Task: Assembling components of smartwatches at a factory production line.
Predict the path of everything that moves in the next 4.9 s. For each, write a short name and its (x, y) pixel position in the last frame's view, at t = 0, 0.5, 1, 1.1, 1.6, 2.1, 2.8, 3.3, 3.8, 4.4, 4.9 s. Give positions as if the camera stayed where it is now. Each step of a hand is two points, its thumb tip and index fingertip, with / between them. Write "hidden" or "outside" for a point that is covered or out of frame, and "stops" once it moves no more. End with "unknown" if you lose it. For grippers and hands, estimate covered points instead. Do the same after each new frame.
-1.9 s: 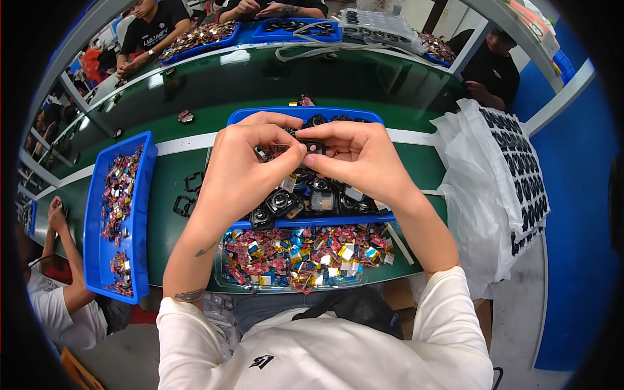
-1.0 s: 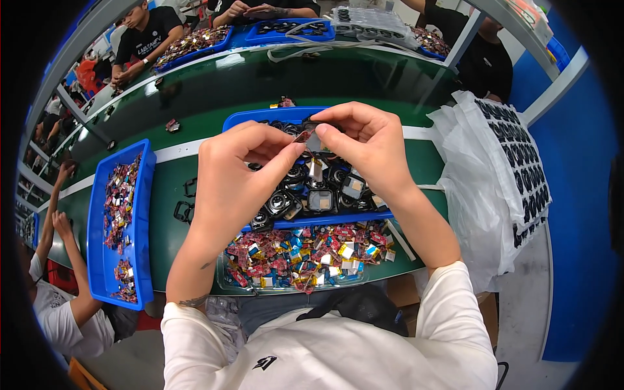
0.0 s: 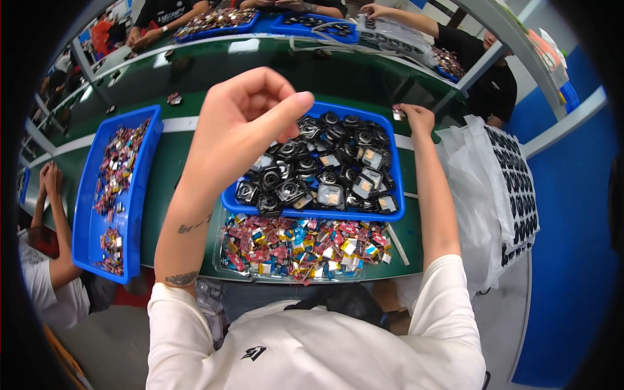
red circuit board with battery: (399, 113) (384, 120) stops
black smartwatch case: (398, 109) (384, 118) stops
red circuit board with battery: hidden hidden hidden (325, 240) (336, 170) (331, 128) (334, 118) (337, 122) (325, 106) (334, 115) (326, 102)
red circuit board with battery: hidden hidden hidden hidden hidden (340, 140) (340, 136) (344, 138) (359, 146) (356, 154) (354, 152)
left hand: (311, 97)/(295, 107) (309, 87)/(290, 121) (334, 131)/(309, 144) (335, 135)/(309, 145) (334, 178)/(325, 160) (318, 130)/(313, 118) (317, 121)/(306, 111) (318, 126)/(316, 117) (304, 123)/(317, 116) (325, 133)/(320, 130) (320, 114)/(321, 113)
right hand: (402, 104)/(401, 105) (348, 210)/(340, 198) (337, 244)/(332, 235) (334, 243)/(331, 235) (339, 174)/(339, 154) (351, 124)/(348, 122) (351, 131)/(358, 108) (356, 137)/(357, 109) (378, 122)/(353, 107) (378, 134)/(353, 118) (369, 133)/(355, 116)

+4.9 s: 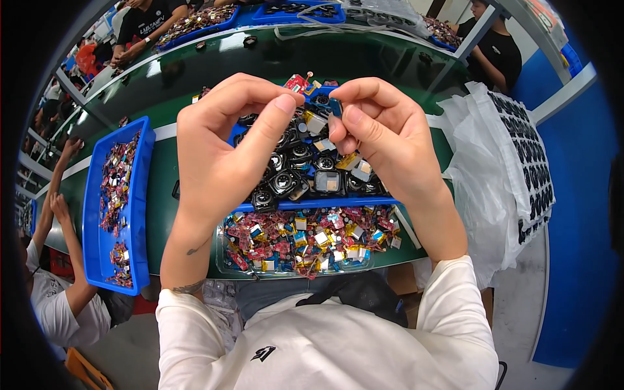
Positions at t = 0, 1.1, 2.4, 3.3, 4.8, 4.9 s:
red circuit board with battery: (295, 85) (271, 126) (284, 129) (289, 118) (285, 123) (284, 122)
red circuit board with battery: (341, 136) (350, 157) (331, 161) stops
left hand: (289, 100)/(292, 98) (311, 123)/(316, 108) (319, 130)/(324, 120) (301, 121)/(307, 76) (310, 131)/(304, 123) (310, 129)/(305, 122)
right hand: (349, 112)/(332, 96) (359, 112)/(328, 91) (358, 112)/(360, 97) (489, 294)/(492, 298) (334, 112)/(327, 102) (334, 111)/(328, 101)

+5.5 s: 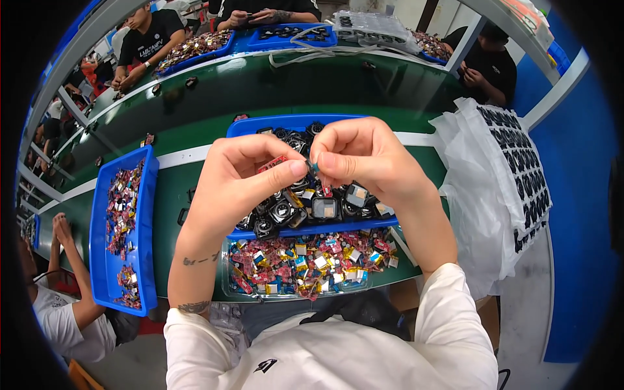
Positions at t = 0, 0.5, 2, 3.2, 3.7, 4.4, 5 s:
red circuit board with battery: (274, 164) (251, 157) (253, 154) (306, 141) (300, 132) (274, 109) (276, 119)
black smartwatch case: hidden hidden (290, 144) (319, 130) (313, 129) (269, 108) (274, 119)
left hand: (303, 168)/(303, 165) (287, 153)/(287, 151) (279, 140)/(279, 139) (298, 146)/(293, 144) (296, 137)/(291, 129) (274, 105)/(260, 105) (319, 187)/(319, 180)
right hand: (322, 161)/(318, 166) (309, 189)/(287, 171) (297, 147)/(294, 124) (318, 124)/(327, 117) (308, 131)/(319, 121) (364, 89)/(365, 88) (342, 103)/(346, 114)

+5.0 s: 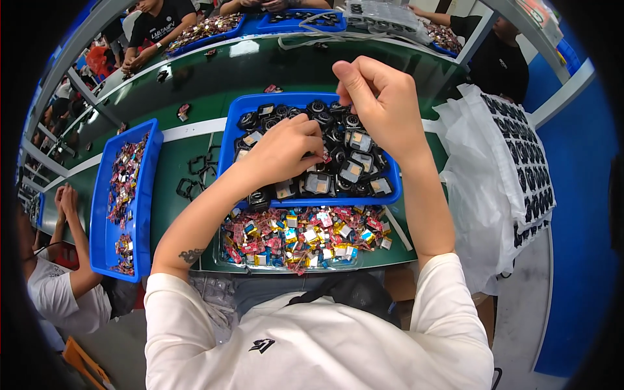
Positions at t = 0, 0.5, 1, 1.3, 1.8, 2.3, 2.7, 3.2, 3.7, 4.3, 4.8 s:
red circuit board with battery: (325, 156) (324, 164) (313, 153) (306, 118) (287, 130) (283, 109) (274, 109) (252, 108) (245, 113) (246, 111) (252, 111)
left hand: (316, 162)/(316, 155) (322, 164)/(323, 157) (310, 155)/(310, 150) (302, 131)/(297, 124) (289, 141)/(285, 136) (289, 118)/(286, 113) (283, 115)/(272, 113) (287, 116)/(287, 114) (284, 118)/(286, 119) (285, 115)/(287, 118) (286, 111)/(288, 114)
right hand: (335, 76)/(340, 88) (327, 92)/(331, 86) (324, 97)/(328, 95) (315, 110)/(296, 108) (304, 126)/(299, 128) (311, 114)/(310, 106) (317, 106)/(312, 97) (311, 109)/(306, 101) (309, 113)/(306, 97) (309, 102)/(306, 105) (305, 103)/(306, 111)

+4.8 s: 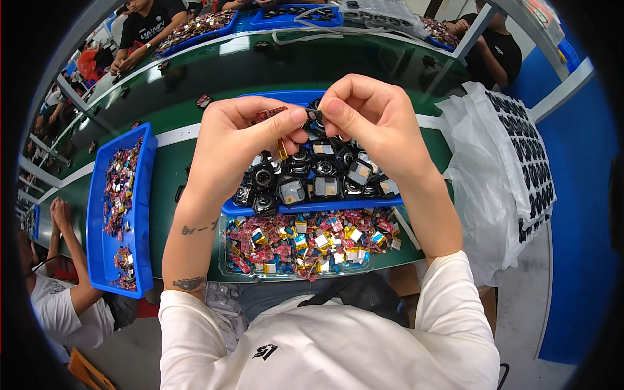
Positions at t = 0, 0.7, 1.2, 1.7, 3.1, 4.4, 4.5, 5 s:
red circuit board with battery: (270, 116) (254, 107) (227, 106) (239, 104) (257, 110) (308, 100) (306, 96) (268, 51)
black smartwatch case: (323, 149) (323, 149) (320, 145) (313, 94) (295, 105) (318, 92) (317, 90) (266, 50)
left hand: (298, 112)/(299, 115) (271, 104)/(279, 108) (268, 98)/(274, 100) (279, 100)/(282, 100) (289, 100)/(289, 97) (306, 115)/(302, 113) (303, 112)/(297, 108) (267, 62)/(256, 68)
right hand: (321, 104)/(320, 113) (333, 107)/(331, 98) (320, 145)/(329, 139) (312, 102)/(315, 92) (306, 105)/(299, 86) (318, 100)/(330, 89) (318, 100)/(330, 90) (353, 85)/(332, 69)

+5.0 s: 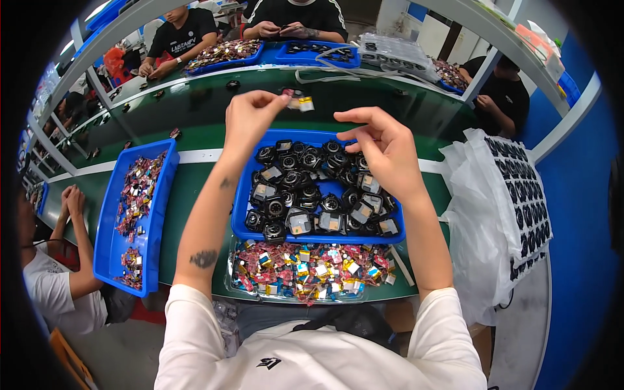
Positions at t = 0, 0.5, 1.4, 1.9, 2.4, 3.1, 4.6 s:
red circuit board with battery: (292, 97) (279, 132) stops
black smartwatch case: (290, 96) (277, 131) stops
red circuit board with battery: hidden hidden (305, 231) (318, 177) (332, 149) (341, 134) (335, 127)
red circuit board with battery: hidden hidden (296, 232) (302, 204) (295, 173) (329, 206) (313, 243)
left hand: (289, 102)/(279, 106) (282, 115)/(270, 120) (294, 230)/(285, 226) (308, 216)/(301, 203) (303, 182)/(307, 153) (324, 186)/(323, 173) (338, 183)/(328, 183)
right hand: (361, 133)/(345, 118) (325, 180)/(337, 178) (312, 227)/(313, 208) (328, 176)/(328, 173) (342, 144)/(342, 145) (352, 129)/(346, 133) (347, 126)/(346, 128)

